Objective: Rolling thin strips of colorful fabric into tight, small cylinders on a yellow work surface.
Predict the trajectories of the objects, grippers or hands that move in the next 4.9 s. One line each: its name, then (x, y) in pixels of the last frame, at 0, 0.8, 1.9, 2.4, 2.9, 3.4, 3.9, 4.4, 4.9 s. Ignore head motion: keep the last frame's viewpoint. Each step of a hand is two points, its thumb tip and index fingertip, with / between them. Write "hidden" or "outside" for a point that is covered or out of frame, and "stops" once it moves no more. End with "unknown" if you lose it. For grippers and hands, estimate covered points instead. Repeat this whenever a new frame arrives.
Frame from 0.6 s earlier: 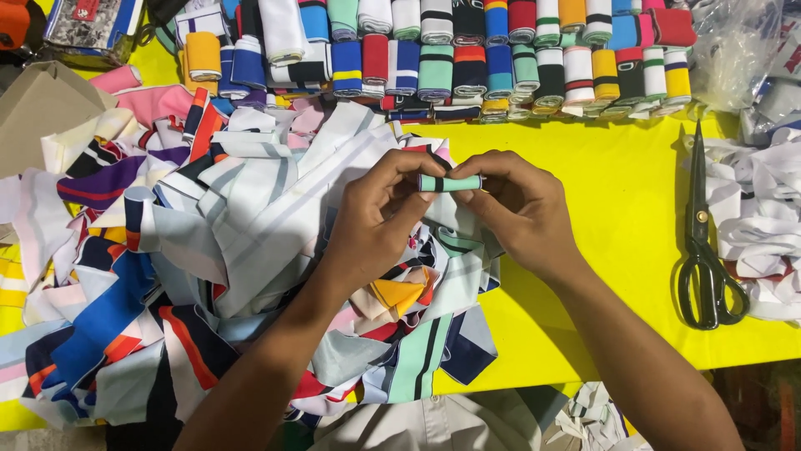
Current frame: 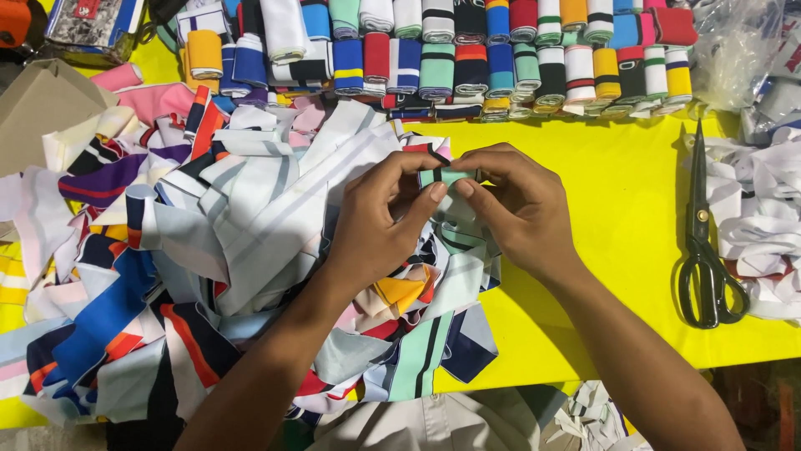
left hand: (439, 191)/(438, 165) (438, 190)/(442, 168) (414, 184)/(443, 172) (438, 189)/(439, 167) (451, 202)/(436, 146) (440, 191)/(437, 167) (435, 197)/(441, 172) (438, 191)/(437, 161) (442, 188)/(440, 167)
right hand: (466, 188)/(458, 160) (461, 195)/(456, 164) (476, 188)/(464, 168) (464, 188)/(455, 154) (451, 201)/(437, 171) (467, 192)/(458, 160) (467, 194)/(461, 167) (466, 191)/(458, 163) (463, 187)/(458, 158)

